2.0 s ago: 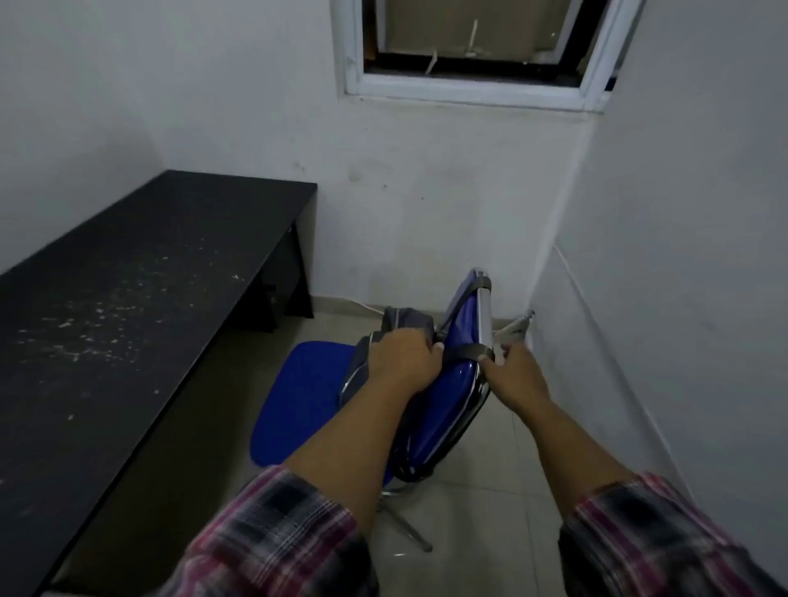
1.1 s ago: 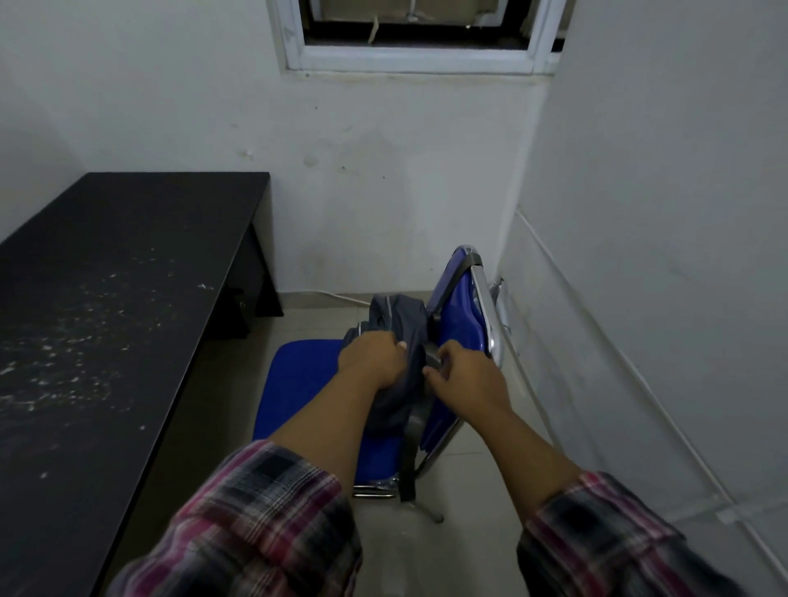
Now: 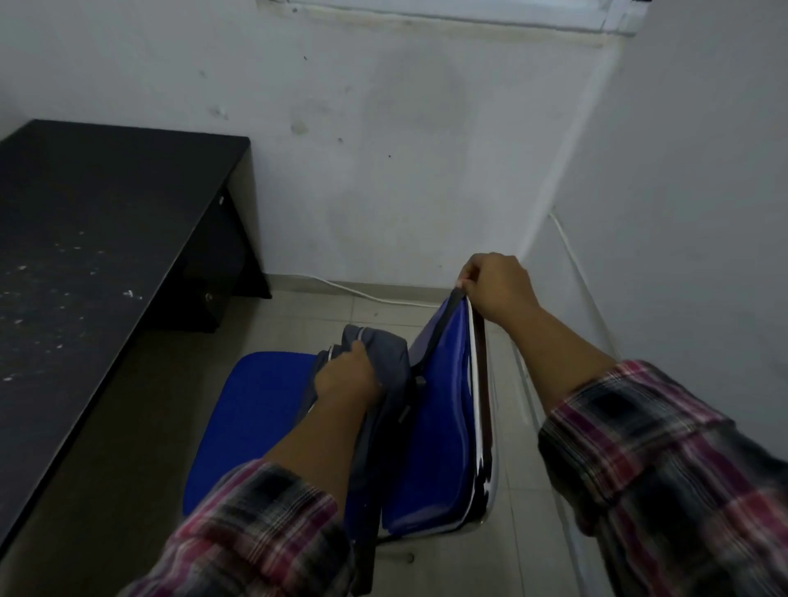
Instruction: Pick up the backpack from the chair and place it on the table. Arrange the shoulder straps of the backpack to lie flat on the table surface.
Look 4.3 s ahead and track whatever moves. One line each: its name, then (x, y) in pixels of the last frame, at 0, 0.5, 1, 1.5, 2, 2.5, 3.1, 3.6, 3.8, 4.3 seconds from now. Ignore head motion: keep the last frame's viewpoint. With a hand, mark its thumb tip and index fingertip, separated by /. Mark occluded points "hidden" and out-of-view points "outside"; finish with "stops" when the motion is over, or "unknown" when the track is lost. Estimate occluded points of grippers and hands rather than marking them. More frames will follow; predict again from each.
dark gray backpack: (373, 400) (368, 395) (326, 399) (246, 375) (157, 261) (60, 124) (8, 103) (83, 140) (77, 139) (117, 125)
left hand: (379, 380)/(358, 343) (341, 364)/(328, 355) (304, 342)/(304, 343) (229, 304)/(232, 303) (114, 320)/(161, 364) (1, 193)/(115, 218) outside (42, 158)/outside (74, 198)/(41, 166) (119, 167)/(77, 135)
right hand: (469, 280)/(466, 282) (380, 285)/(376, 283) (313, 402)/(350, 332) (280, 335)/(291, 326) (146, 193)/(150, 195) (18, 26)/(24, 9) (35, 71)/(68, 54) (131, 152)/(183, 159) (107, 165)/(149, 147) (145, 154)/(172, 139)

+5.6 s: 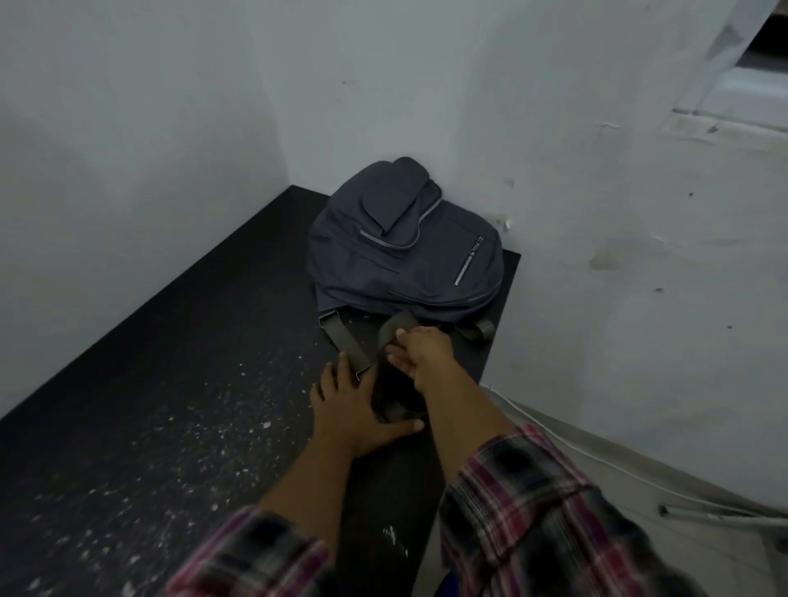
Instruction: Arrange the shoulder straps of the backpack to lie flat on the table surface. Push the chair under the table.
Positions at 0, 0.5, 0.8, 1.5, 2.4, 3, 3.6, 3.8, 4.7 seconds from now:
blue chair with chrome frame: (451, 586) (451, 586) (451, 586) (451, 586) (451, 586) (451, 586) (451, 586) (451, 586) outside
left hand: (419, 421)/(375, 361) (292, 340)/(313, 310) (341, 394)/(337, 362) (307, 311)/(302, 296) (313, 339)/(313, 318) (412, 383)/(395, 376) outside outside unknown
right hand: (397, 336)/(397, 334) (398, 345)/(400, 329) (380, 372)/(382, 354) (355, 336)/(367, 313) (359, 352)/(359, 323) (461, 410)/(463, 374) outside outside outside

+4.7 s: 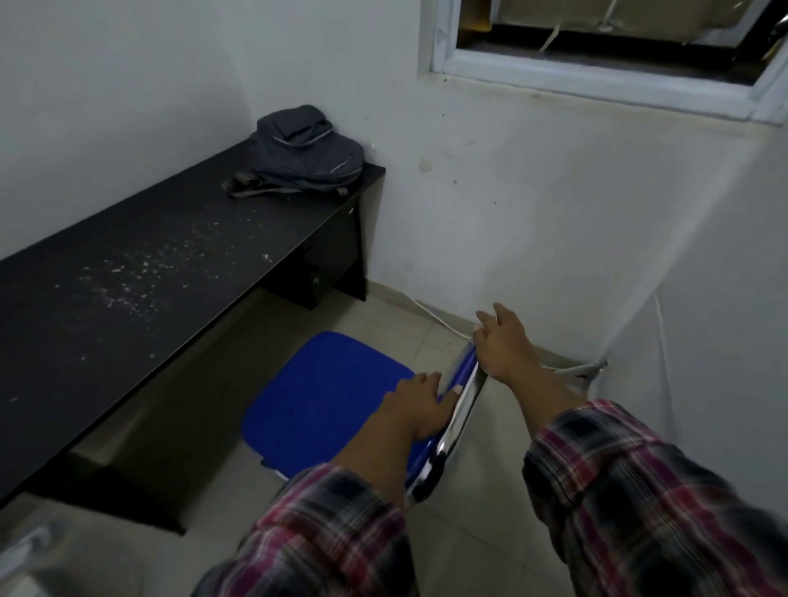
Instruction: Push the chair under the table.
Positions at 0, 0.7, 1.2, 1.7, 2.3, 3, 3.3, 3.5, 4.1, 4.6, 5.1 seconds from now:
blue chair with chrome frame: (369, 412) (348, 392) (317, 363) (341, 360) (291, 338) (278, 327) (260, 314) (249, 306) (244, 292) (248, 305) (246, 305)
left hand: (460, 389)/(435, 370) (434, 383)/(427, 341) (400, 349)/(395, 314) (423, 369)/(407, 311) (307, 347)/(318, 302) (252, 332)/(251, 312) (221, 320)/(216, 296) (209, 311)/(198, 288) (190, 310)/(186, 286) (200, 336)/(201, 299) (194, 340)/(191, 311)
right hand: (479, 326)/(482, 312) (445, 290)/(448, 278) (409, 273)/(409, 262) (422, 300)/(435, 269) (342, 278)/(362, 258) (296, 257)/(302, 242) (263, 248)/(267, 236) (250, 239)/(253, 229) (244, 247)/(245, 241) (280, 263)/(264, 254) (276, 262)/(260, 254)

